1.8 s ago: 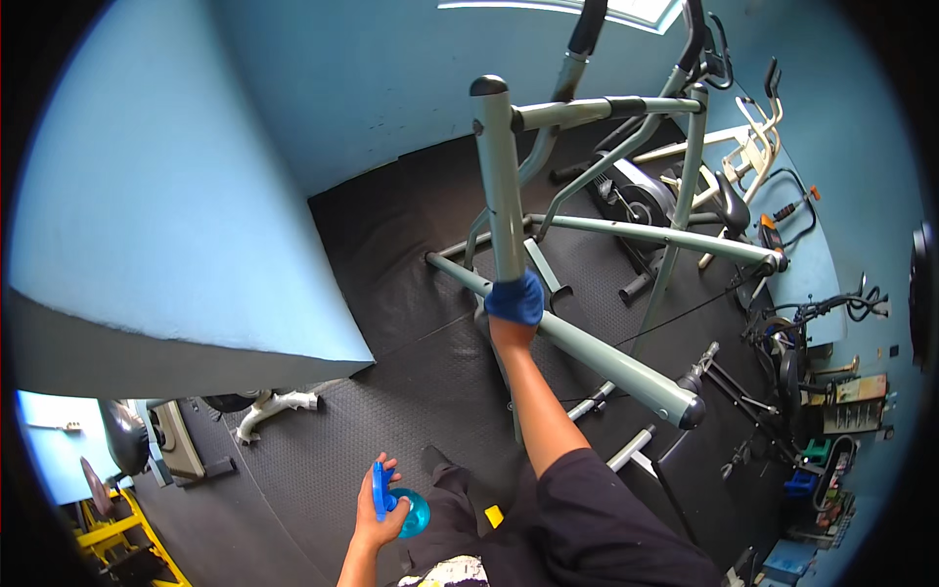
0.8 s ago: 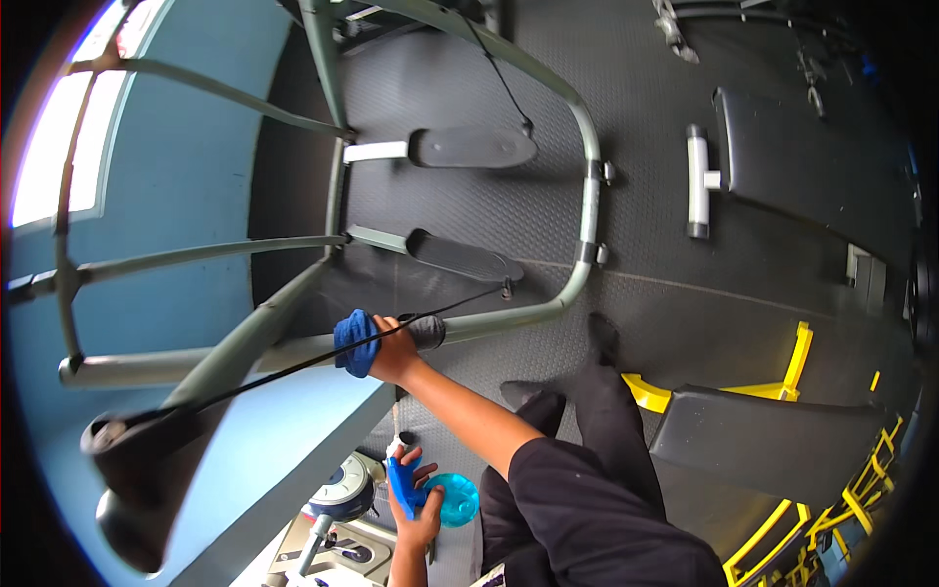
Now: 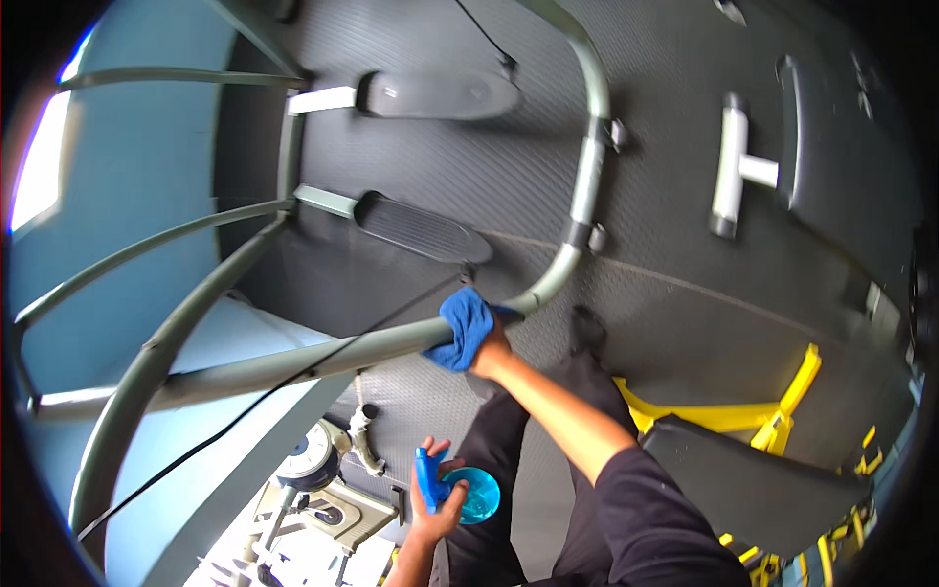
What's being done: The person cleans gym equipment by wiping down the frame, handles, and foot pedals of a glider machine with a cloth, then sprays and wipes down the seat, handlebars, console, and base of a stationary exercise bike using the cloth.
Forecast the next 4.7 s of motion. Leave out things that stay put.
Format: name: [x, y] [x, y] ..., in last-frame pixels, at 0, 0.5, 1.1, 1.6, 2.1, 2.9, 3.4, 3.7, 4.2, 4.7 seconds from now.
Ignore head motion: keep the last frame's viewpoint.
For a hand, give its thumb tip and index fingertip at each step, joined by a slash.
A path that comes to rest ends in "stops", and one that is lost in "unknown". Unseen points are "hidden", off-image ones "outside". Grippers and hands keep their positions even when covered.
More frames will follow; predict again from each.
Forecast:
blue and gray cleaning cloth: [462, 329] outside [176, 350] [202, 309] [229, 345] [284, 227] [304, 212] [300, 224] [269, 463] outside
blue spray bottle: [461, 492] [383, 545] [314, 532] [304, 525] [307, 517] [317, 482] [325, 411] [308, 431] [302, 512] outside
left hand: [462, 487]/[426, 440] [380, 536]/[323, 492] [307, 526]/[274, 485] [305, 522]/[277, 486] [308, 513]/[283, 477] [321, 478]/[303, 449] [332, 410]/[321, 392] [316, 429]/[300, 407] [302, 503]/[272, 466] outside
right hand: [435, 345]/[448, 320] outside [162, 337]/[159, 307] [180, 320]/[208, 276] [261, 379]/[227, 353] [282, 224]/[281, 204] [305, 209]/[297, 198] [306, 223]/[295, 205] [290, 475]/[285, 455] outside

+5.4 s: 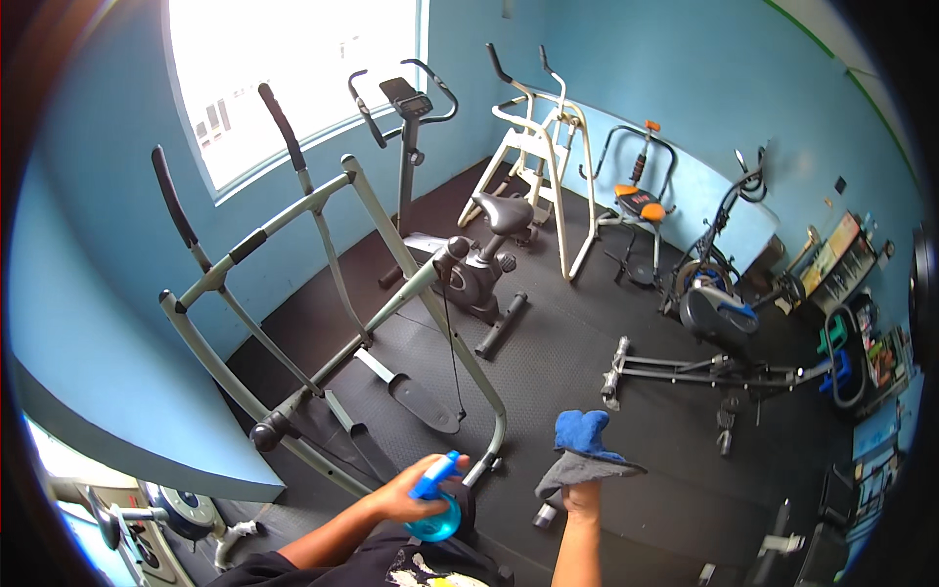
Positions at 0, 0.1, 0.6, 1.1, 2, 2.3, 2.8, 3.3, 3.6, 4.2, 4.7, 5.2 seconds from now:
blue and gray cleaning cloth: [584, 452] [587, 426] [455, 256] [471, 310] [430, 271] [397, 333] [439, 280] [391, 298] [383, 318] [361, 349] [380, 340] [430, 266]
blue spray bottle: [431, 508] [427, 489] [420, 396] [407, 372] [446, 357] [480, 375] [488, 370] [462, 304] [460, 317] [458, 322] [456, 327] [470, 328]
left hand: [443, 506]/[460, 460] [437, 487]/[447, 441] [421, 392]/[410, 359] [409, 366]/[382, 350] [441, 340]/[404, 356] [476, 377]/[445, 390] [483, 368]/[455, 366] [465, 307]/[434, 310] [464, 319]/[425, 333] [402, 321]/[371, 326] [466, 328]/[428, 338] [472, 326]/[433, 323]
right hand: [577, 448]/[578, 419] [572, 421]/[578, 396] [445, 268]/[457, 263] [431, 314]/[432, 310] [425, 286]/[415, 283] [396, 340]/[399, 342] [440, 265]/[431, 275] [403, 313]/[389, 325] [396, 331]/[377, 322] [357, 342]/[351, 343] [372, 336]/[368, 338] [421, 278]/[418, 270]

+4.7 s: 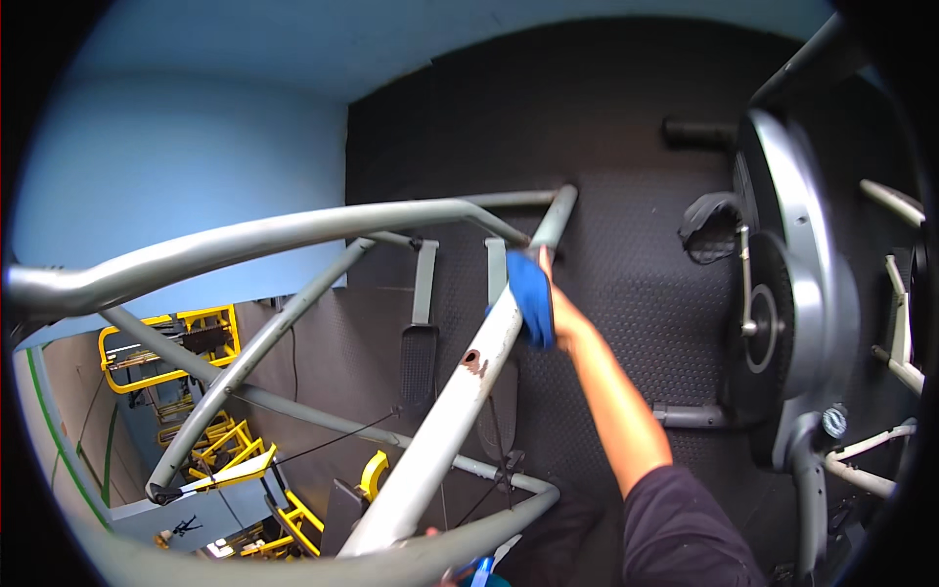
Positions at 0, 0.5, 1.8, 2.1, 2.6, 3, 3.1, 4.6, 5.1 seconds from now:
blue and gray cleaning cloth: [530, 296] outside [254, 469] [154, 305] [205, 238] [301, 225] [323, 225] [139, 276] [201, 174]
blue spray bottle: [486, 577] outside [318, 568] [302, 521] [312, 484] [337, 441] [346, 439] [304, 437] [325, 451]
left hand: outside/[448, 529] outside/[467, 543] [314, 559]/[300, 539] [301, 509]/[289, 486] [315, 476]/[310, 451] [342, 434]/[338, 409] [352, 432]/[348, 407] [306, 426]/[302, 395] [329, 440]/[325, 405]
right hand: [512, 285]/[525, 260] [491, 567]/[485, 581] [242, 468]/[243, 445] [144, 301]/[139, 264] [202, 237]/[198, 222] [293, 223]/[299, 210] [316, 223]/[323, 210] [150, 303]/[140, 280] [199, 187]/[198, 164]

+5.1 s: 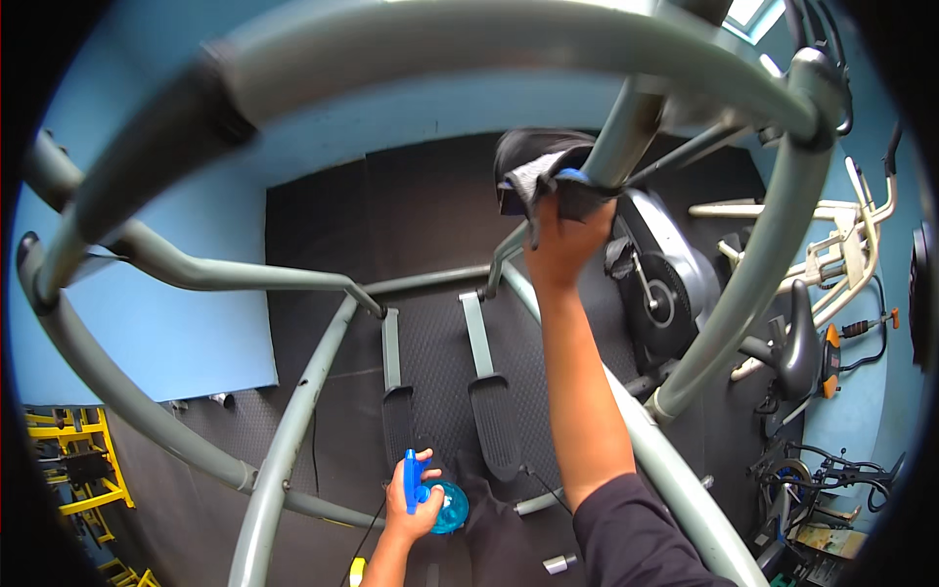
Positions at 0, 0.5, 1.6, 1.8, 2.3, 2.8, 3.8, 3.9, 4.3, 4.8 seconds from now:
blue and gray cleaning cloth: [546, 176] [487, 252] [485, 381] [470, 322] [477, 314] [424, 375] [459, 437] [475, 462] [544, 553] [470, 546]
blue spray bottle: [437, 502] [431, 495] [487, 464] [488, 452] [492, 440] [424, 460] [435, 466] [443, 477] [440, 555] outside
left hand: [435, 489]/[418, 455] [430, 490]/[419, 465] [495, 453]/[493, 428] [496, 441]/[492, 414] [498, 428]/[492, 401] [426, 449]/[402, 419] [436, 449]/[417, 427] [446, 460]/[426, 436] [446, 544]/[436, 517] outside/[400, 565]
right hand: [545, 183]/[571, 173] [490, 234]/[498, 224] [484, 407]/[482, 381] [468, 353]/[466, 325] [481, 345]/[472, 316] [419, 401]/[417, 377] [474, 454]/[465, 438] [493, 482]/[486, 469] [554, 558]/[551, 543] [462, 564]/[464, 542]

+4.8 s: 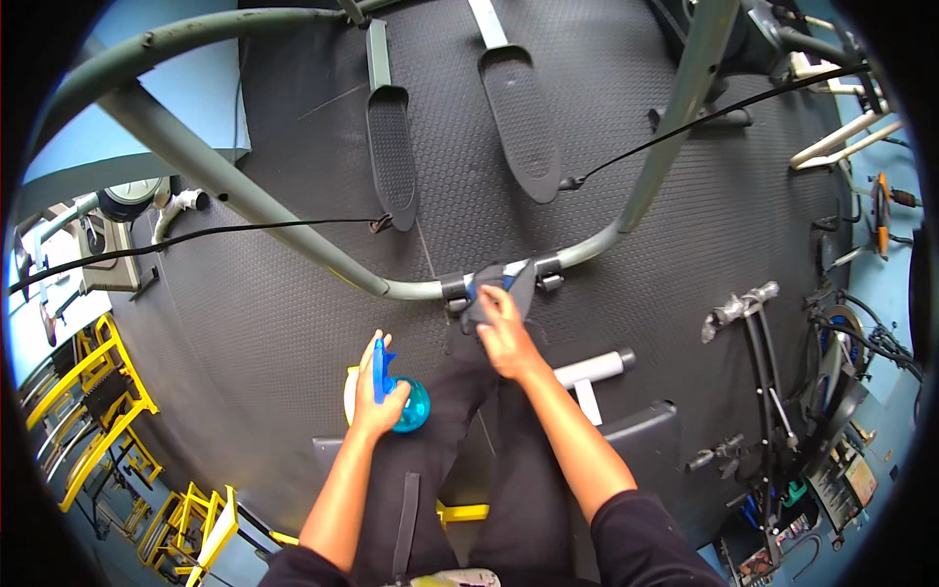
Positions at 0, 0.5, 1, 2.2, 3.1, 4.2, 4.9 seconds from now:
blue and gray cleaning cloth: [496, 293] [484, 280] [470, 278] [462, 288] [527, 282] [480, 298] [453, 266]
blue spray bottle: [402, 398] [421, 367] [420, 364] [434, 352] [428, 352] [416, 356] [395, 304]
left hand: [404, 386]/[387, 337] [423, 364]/[420, 327] [420, 359]/[415, 315] [434, 347]/[432, 311] [433, 345]/[435, 300] [419, 350]/[418, 313] [401, 292]/[402, 257]
right hand: [484, 329]/[486, 289] [468, 295]/[463, 270] [457, 295]/[457, 274] [459, 303]/[447, 279] [516, 287]/[533, 281] [450, 300]/[456, 295] [451, 294]/[451, 281]

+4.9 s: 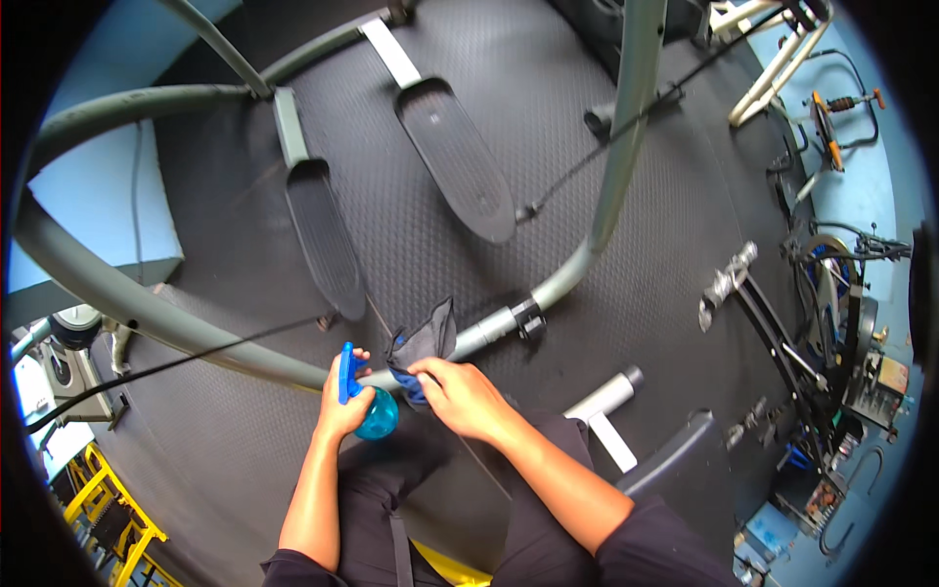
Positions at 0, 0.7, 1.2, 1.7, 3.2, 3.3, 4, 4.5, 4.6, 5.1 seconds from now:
blue and gray cleaning cloth: [421, 349] [513, 253] [564, 217] [541, 226] [556, 233] [554, 234] [510, 228] [512, 231] [516, 229] [496, 229]
blue spray bottle: [368, 405] [407, 319] [457, 270] [448, 224] [384, 280] [389, 288] [393, 312] [373, 271] [382, 291] [409, 361]
left hand: [372, 390]/[362, 351] [413, 287]/[400, 258] [468, 234]/[451, 222] [456, 189]/[440, 181] [375, 259]/[354, 244] [380, 268]/[359, 255] [386, 294]/[366, 291] [361, 250]/[342, 248] [374, 270]/[354, 265] [401, 340]/[382, 333]
right hand: [427, 382]/[423, 367] [549, 267]/[536, 232] [584, 243]/[584, 212] [556, 250]/[552, 230] [574, 253]/[569, 228] [572, 252]/[567, 228] [530, 246]/[515, 223] [533, 250]/[520, 226] [535, 250]/[524, 224] [513, 250]/[502, 229]

